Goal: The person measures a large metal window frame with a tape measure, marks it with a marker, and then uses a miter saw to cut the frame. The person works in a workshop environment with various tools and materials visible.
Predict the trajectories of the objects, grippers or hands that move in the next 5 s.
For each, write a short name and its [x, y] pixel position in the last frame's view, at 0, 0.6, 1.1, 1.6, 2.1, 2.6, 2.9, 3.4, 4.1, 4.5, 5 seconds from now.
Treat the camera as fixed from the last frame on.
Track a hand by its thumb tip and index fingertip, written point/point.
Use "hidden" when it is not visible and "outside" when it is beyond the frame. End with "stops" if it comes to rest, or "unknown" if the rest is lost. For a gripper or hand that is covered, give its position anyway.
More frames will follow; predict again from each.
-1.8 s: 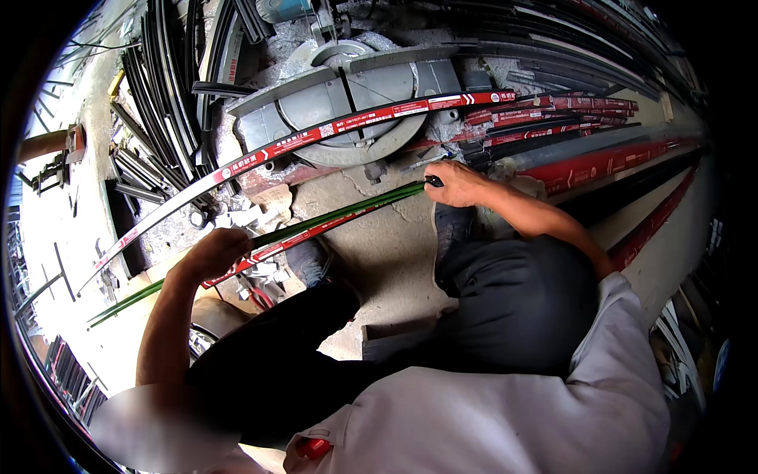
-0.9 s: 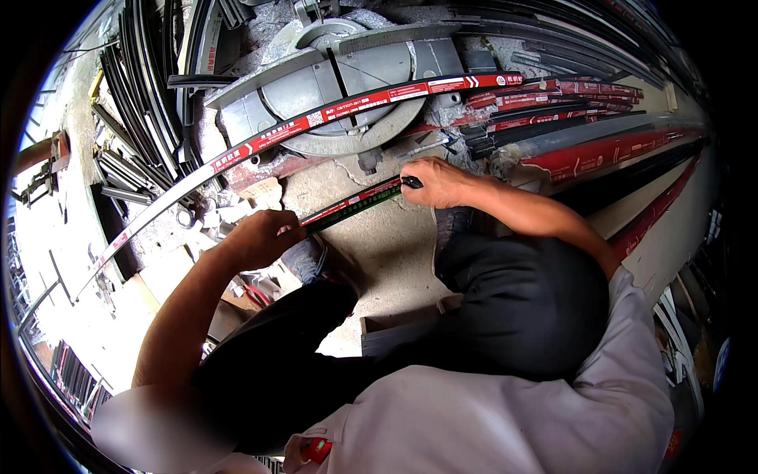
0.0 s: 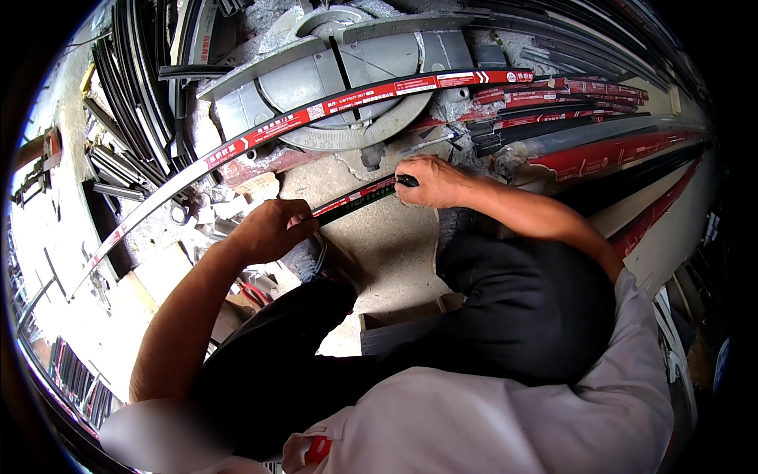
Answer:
black tape measure with green blade: [407, 181] [406, 180] [416, 177] [405, 153] [395, 150] stops
long metal profile with red film: [245, 142] [245, 142] [248, 141] [246, 144] [245, 144] [243, 144] [243, 144] [235, 140] [215, 128] [204, 124] [206, 118]
left hand: [315, 227]/[307, 226] [264, 172]/[256, 162] [226, 168]/[214, 144] [227, 161]/[218, 154] [224, 159]/[216, 156] [221, 160]/[214, 157] [223, 161]/[215, 156] [215, 161]/[205, 157] [195, 156]/[186, 150] [188, 148]/[180, 142] [226, 120]/[212, 121]
right hand: [398, 190]/[409, 180] [398, 196]/[403, 173] [410, 188]/[415, 175] [404, 160]/[412, 142] [500, 82]/[495, 92] [518, 73]/[516, 78] [521, 72]/[521, 76] [520, 63]/[520, 66] [499, 46]/[498, 49] [483, 41]/[487, 47] [477, 40]/[483, 47]

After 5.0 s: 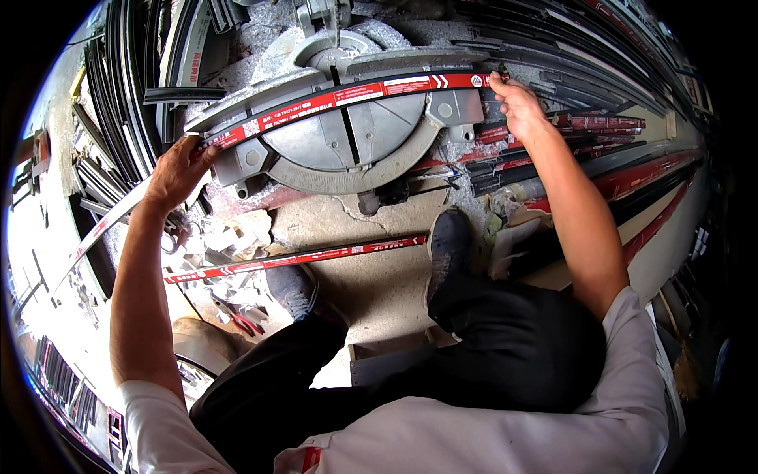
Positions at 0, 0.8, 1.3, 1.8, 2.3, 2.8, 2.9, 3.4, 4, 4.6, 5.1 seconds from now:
long metal profile with red film: [194, 152] [193, 145] [193, 144] [194, 144] [194, 144] [194, 144] [194, 143] [201, 139] stops
miter saw head with teal handle: [324, 13] [324, 13] [324, 13] [324, 13] [324, 13] [324, 13] [324, 13] [324, 13] outside [441, 77] [441, 87]
left hand: [216, 152]/[201, 150] [212, 143]/[199, 147] [212, 141]/[198, 145] [213, 138]/[202, 145] [213, 141]/[202, 144] [213, 140]/[201, 143] [213, 140]/[202, 143] [218, 136]/[206, 139] stops

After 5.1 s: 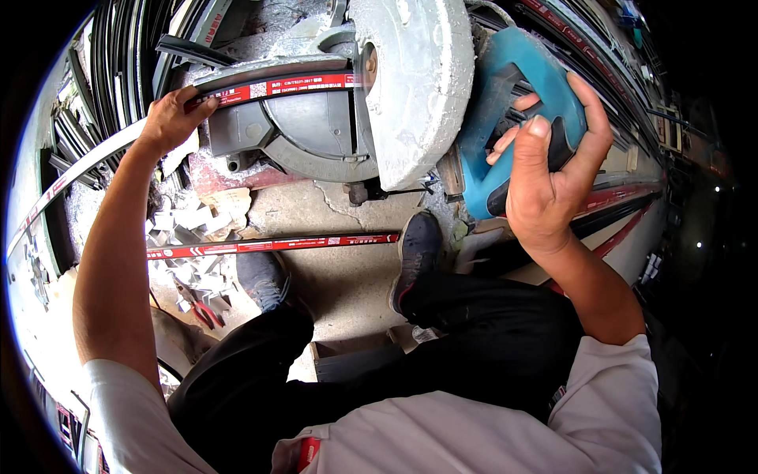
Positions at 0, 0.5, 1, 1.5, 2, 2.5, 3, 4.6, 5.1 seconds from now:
miter saw head with teal handle: [462, 95] [462, 96] [462, 96] [462, 97] [464, 93] [460, 95] [458, 95] [433, 81] [424, 97]
left hand: [217, 101]/[196, 107] [216, 101]/[195, 109] [217, 102]/[196, 108] [217, 102]/[196, 107] [218, 103]/[197, 108] [217, 103]/[198, 105] [217, 102]/[197, 108] [197, 103]/[179, 111] [203, 100]/[185, 107]
right hand: [532, 120]/[568, 79] [533, 120]/[569, 79] [532, 118]/[569, 78] [534, 118]/[569, 78] [535, 111]/[569, 72] [530, 118]/[565, 77] [527, 117]/[563, 78] [487, 142]/[548, 99] [477, 157]/[535, 114]

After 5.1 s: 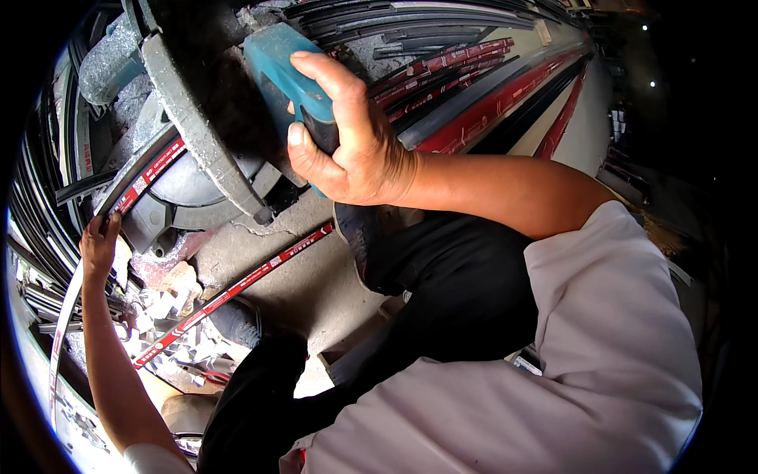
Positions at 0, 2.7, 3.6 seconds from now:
long metal profile with red film: [109, 222] [98, 354] [98, 354]
short metal profile piece with red film: hidden [261, 89] [287, 114]
left hand: [115, 214]/[107, 227] [136, 360]/[125, 357] [206, 334]/[196, 316]
right hand: [294, 134]/[302, 61] [313, 56]/[310, 48] [334, 136]/[342, 133]

